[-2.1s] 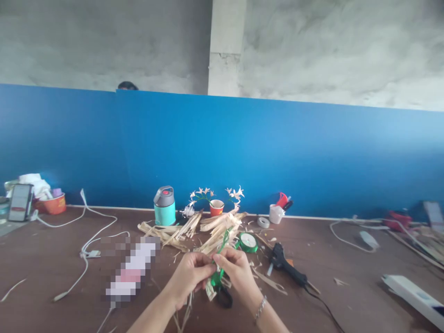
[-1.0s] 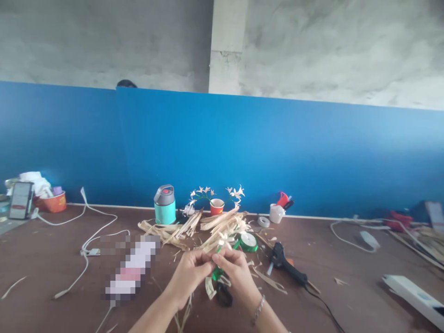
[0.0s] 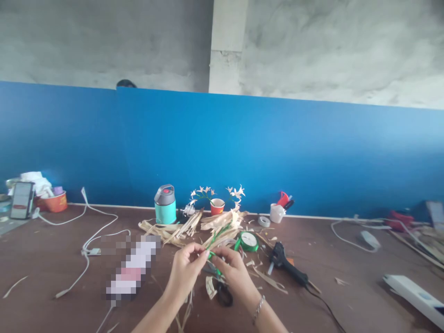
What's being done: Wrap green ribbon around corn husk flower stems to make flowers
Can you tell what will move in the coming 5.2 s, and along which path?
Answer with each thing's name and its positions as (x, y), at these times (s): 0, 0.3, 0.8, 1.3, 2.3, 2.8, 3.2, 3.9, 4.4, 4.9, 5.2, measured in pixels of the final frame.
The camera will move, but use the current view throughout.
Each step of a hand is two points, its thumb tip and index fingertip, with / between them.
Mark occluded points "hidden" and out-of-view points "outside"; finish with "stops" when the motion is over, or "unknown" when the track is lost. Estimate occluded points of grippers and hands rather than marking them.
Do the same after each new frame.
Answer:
corn husk flower with green stem: (218, 237) (208, 227) (217, 237) (231, 242) (224, 235) (222, 244) (228, 238) (228, 242) (225, 246) (218, 244) (215, 240)
left hand: (209, 250)/(206, 257) (203, 244)/(201, 252) (205, 248)/(203, 254) (212, 257)/(213, 264) (214, 259)/(212, 269) (216, 264)/(209, 272) (213, 262)/(217, 267) (216, 265)/(210, 272) (215, 266)/(211, 268) (214, 258)/(206, 262) (211, 251)/(204, 260)
right hand: (213, 255)/(208, 257) (230, 253)/(227, 257) (237, 257)/(225, 252) (223, 251)/(218, 248) (216, 251)/(216, 254) (215, 251)/(221, 262) (216, 250)/(221, 261) (215, 255)/(221, 267) (214, 258)/(218, 271) (212, 256)/(209, 259) (211, 260)/(209, 262)

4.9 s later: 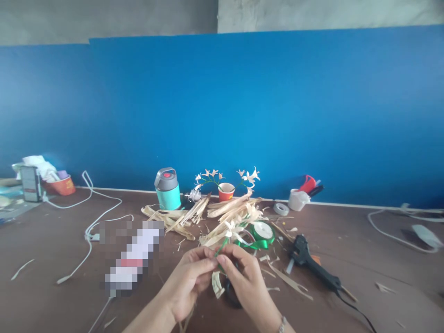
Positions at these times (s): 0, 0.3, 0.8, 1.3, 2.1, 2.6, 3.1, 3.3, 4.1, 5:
corn husk flower with green stem: (225, 240) (222, 236) (222, 232) (225, 232) (239, 241) (242, 235) (243, 235) (241, 240) (237, 233) (226, 231)
left hand: (220, 260)/(211, 262) (216, 251)/(208, 259) (217, 251)/(209, 259) (219, 251)/(212, 256) (225, 266)/(220, 267) (219, 262)/(220, 270) (220, 264)/(221, 271) (219, 264)/(223, 271) (223, 263)/(223, 273) (217, 254)/(210, 261)
right hand: (219, 255)/(215, 257) (218, 259)/(214, 261) (216, 261)/(219, 266) (220, 254)/(224, 263) (222, 252)/(229, 264) (223, 249)/(230, 263) (220, 249)/(228, 265) (221, 248)/(226, 262) (222, 250)/(228, 262) (219, 251)/(224, 262)

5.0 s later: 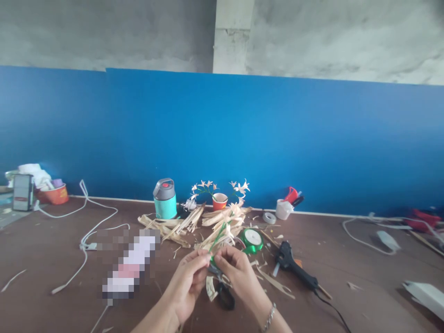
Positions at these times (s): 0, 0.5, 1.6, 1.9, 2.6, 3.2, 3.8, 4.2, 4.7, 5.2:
corn husk flower with green stem: (219, 236) (209, 225) (226, 241) (226, 242) (228, 234) (212, 224) (202, 219) (199, 221) (204, 218) (212, 224)
left hand: (211, 257)/(205, 263) (208, 249)/(205, 259) (219, 264)/(215, 277) (222, 264)/(216, 277) (219, 262)/(218, 275) (209, 251)/(206, 260) (208, 247)/(205, 263) (205, 247)/(203, 259) (205, 246)/(203, 260) (209, 250)/(206, 260)
right hand: (214, 253)/(218, 265) (212, 258)/(214, 268) (216, 254)/(222, 266) (215, 258)/(219, 266) (218, 252)/(218, 260) (218, 258)/(217, 263) (198, 268)/(199, 278) (196, 271)/(199, 277) (226, 249)/(221, 251) (219, 258)/(217, 264)

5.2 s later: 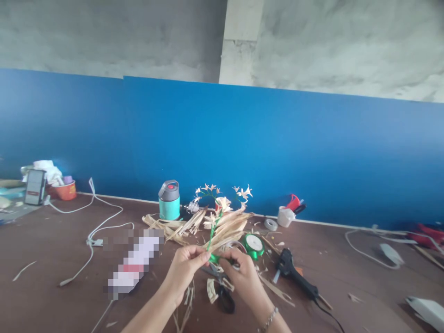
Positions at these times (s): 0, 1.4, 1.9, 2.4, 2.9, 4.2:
corn husk flower with green stem: (215, 227) (237, 243) (233, 242) (236, 242) (236, 242) (211, 224)
left hand: (212, 251)/(209, 262) (221, 269)/(214, 276) (225, 279)/(220, 285) (224, 271)/(212, 278) (220, 264)/(218, 273) (209, 251)/(200, 263)

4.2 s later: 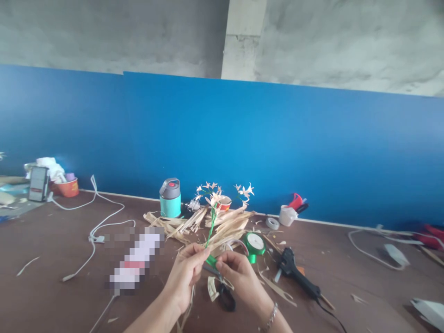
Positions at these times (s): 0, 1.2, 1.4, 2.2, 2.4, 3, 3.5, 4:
corn husk flower with green stem: (212, 222) (236, 238) (237, 241) (238, 239) (238, 239) (227, 231) (237, 239) (238, 241)
left hand: (210, 249)/(201, 261) (225, 265)/(218, 277) (221, 262)/(219, 274) (224, 262)/(221, 274) (225, 262)/(220, 276) (218, 256)/(215, 267) (221, 263)/(216, 276) (219, 262)/(215, 277)
right hand: (216, 261)/(220, 270) (220, 255)/(226, 266) (222, 255)/(225, 264) (220, 258)/(220, 265) (220, 258)/(222, 267) (220, 258)/(215, 256) (218, 258)/(220, 264) (223, 254)/(224, 268)

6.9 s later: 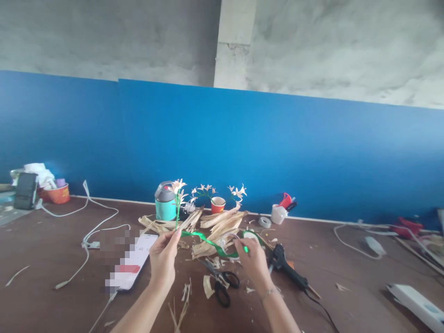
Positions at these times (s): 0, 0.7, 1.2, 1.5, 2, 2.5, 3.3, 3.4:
corn husk flower with green stem: (178, 207) (174, 210) (183, 208) (199, 216) (210, 218) (209, 218) (204, 217) (202, 215)
green ribbon spool: (250, 239) (244, 230) (247, 241) stops
left hand: (181, 231)/(179, 234) (178, 229)/(174, 235) (184, 231)/(179, 239) (196, 240)/(189, 250) (205, 247)/(198, 256) (205, 245)/(201, 255) (200, 242)/(197, 250) (199, 240)/(195, 249)
right hand: (238, 243)/(234, 249) (247, 236)/(246, 237) (274, 222)/(275, 220) (220, 226)/(215, 224) (200, 234)/(205, 244) (200, 232)/(206, 243) (199, 237)/(199, 244) (201, 242)/(197, 248)

